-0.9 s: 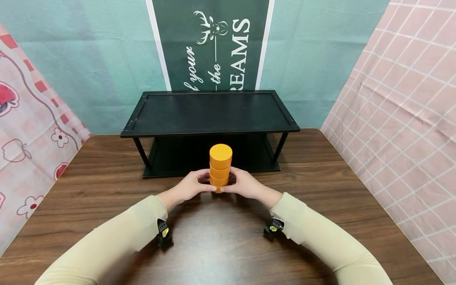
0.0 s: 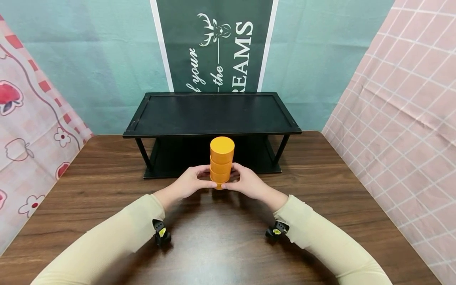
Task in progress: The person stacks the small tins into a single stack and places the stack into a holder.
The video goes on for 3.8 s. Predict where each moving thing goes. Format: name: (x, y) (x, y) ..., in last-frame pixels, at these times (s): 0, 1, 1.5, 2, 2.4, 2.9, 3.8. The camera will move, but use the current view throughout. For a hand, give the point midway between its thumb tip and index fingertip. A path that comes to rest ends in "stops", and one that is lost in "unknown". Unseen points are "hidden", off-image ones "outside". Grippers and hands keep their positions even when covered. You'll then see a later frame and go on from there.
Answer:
stack of orange tins: (221, 163) (220, 138) (223, 122) (220, 113) (224, 102) (225, 96) (223, 96)
left hand: (222, 177) (221, 155) (222, 141) (222, 133) (225, 122) (225, 114) (222, 112)
right hand: (227, 178) (225, 157) (227, 143) (227, 134) (230, 123) (230, 115) (226, 112)

